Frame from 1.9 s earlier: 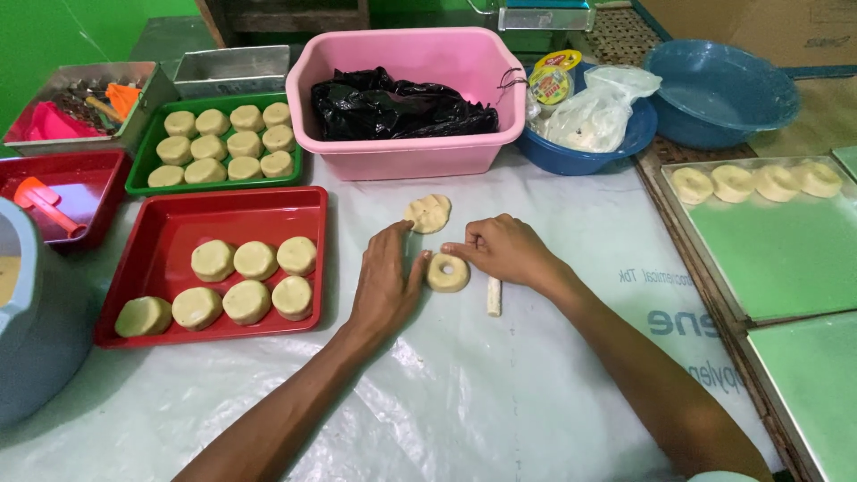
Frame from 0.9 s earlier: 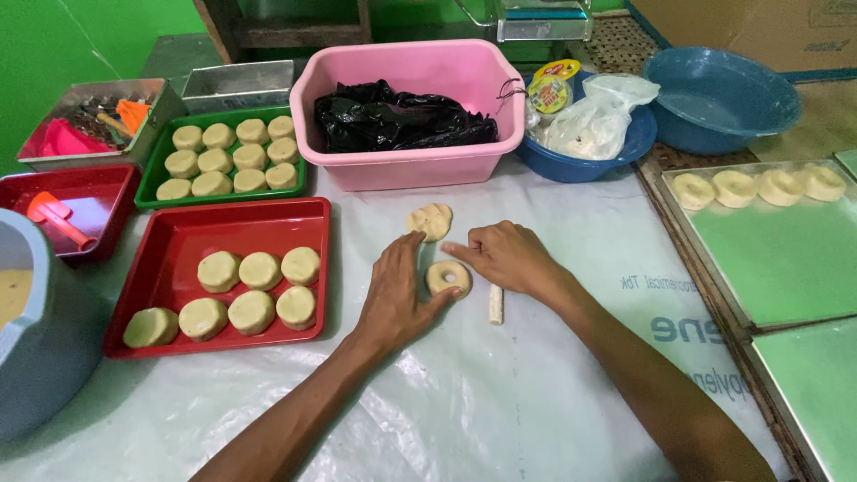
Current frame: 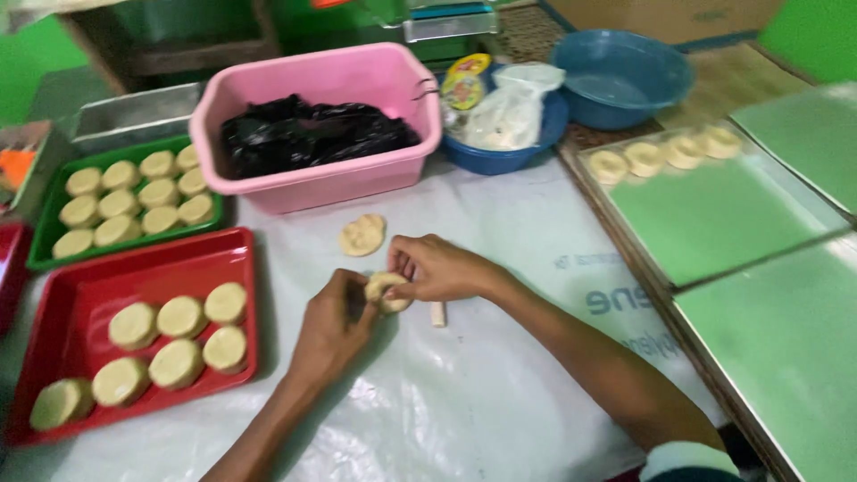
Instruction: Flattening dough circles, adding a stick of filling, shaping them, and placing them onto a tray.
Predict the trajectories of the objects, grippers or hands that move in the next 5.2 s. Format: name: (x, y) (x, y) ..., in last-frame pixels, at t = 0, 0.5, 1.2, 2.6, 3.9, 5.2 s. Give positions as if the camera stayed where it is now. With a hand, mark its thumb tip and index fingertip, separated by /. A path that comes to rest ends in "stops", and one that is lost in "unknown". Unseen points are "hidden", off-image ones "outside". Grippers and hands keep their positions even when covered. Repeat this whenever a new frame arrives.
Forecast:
dough ring: (388, 292) (473, 210) (638, 200) (630, 204) (632, 207) hidden
left hand: (375, 310)/(367, 287) (399, 274)/(383, 229) (484, 346)/(474, 302) (477, 357)/(473, 326) (447, 370)/(452, 341) (317, 333)/(311, 332)
right hand: (392, 300)/(394, 273) (469, 213)/(460, 214) (631, 186)/(632, 205) (632, 235)/(625, 196) (640, 232)/(621, 195) (146, 341)/(131, 318)

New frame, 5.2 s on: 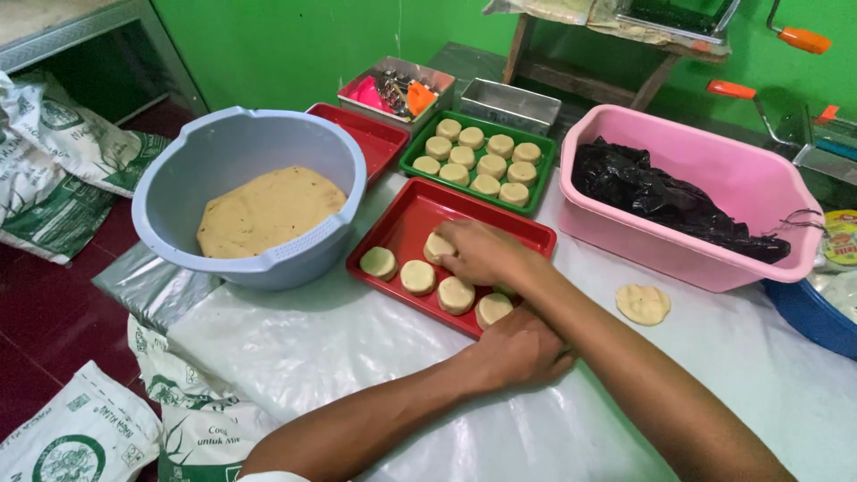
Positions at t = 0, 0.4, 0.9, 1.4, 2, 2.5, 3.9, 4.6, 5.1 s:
round dough piece: (441, 246) (437, 249) (439, 257) (479, 230) (672, 373) (689, 373) (683, 374) stops
small white tube: (695, 425) (695, 425) (695, 425) (695, 425) (695, 425) (695, 425) (709, 369) (687, 358) (684, 363)
left hand: (574, 356)/(556, 347) (569, 356)/(552, 343) (565, 356)/(550, 344) (567, 369)/(558, 350) (629, 397)/(650, 328) (652, 388)/(674, 325) (657, 399)/(668, 325) stops
right hand: (443, 262)/(440, 239) (428, 256)/(434, 235) (436, 260)/(434, 241) (472, 232)/(473, 200) (665, 367)/(656, 338) (675, 401)/(670, 362) (731, 393)/(735, 370) (716, 374)/(689, 346) (713, 373)/(693, 364)

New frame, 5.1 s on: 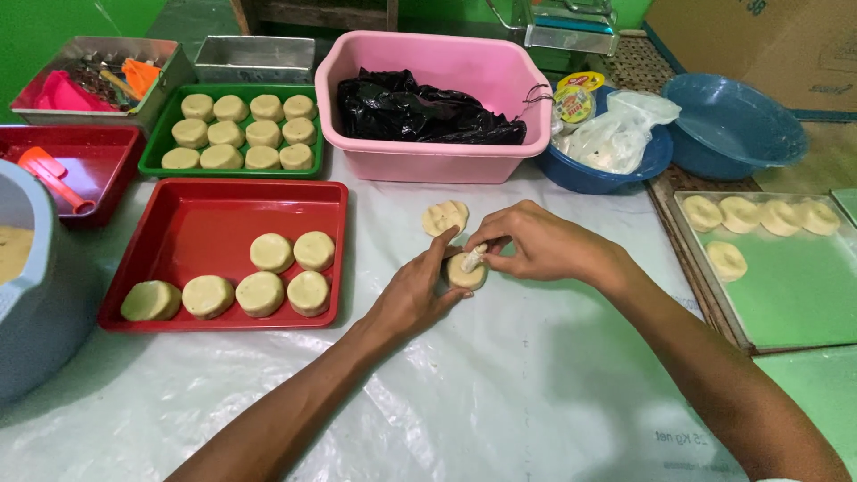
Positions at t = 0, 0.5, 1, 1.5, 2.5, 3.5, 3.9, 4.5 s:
small white tube: (473, 258) (469, 264) (469, 266) (470, 261) (478, 250) (477, 273) (476, 266) (415, 231)
left hand: (467, 295)/(458, 228) (466, 295)/(456, 229) (465, 296)/(458, 231) (466, 297)/(457, 231) (466, 298)/(458, 234) (481, 283)/(470, 275) (475, 277)/(467, 268) (427, 236)/(425, 239)
right hand: (489, 258)/(476, 257) (478, 264)/(481, 269) (476, 267)/(487, 269) (471, 273)/(466, 252) (487, 253)/(483, 247) (498, 274)/(490, 254) (501, 267)/(496, 258) (450, 228)/(446, 224)

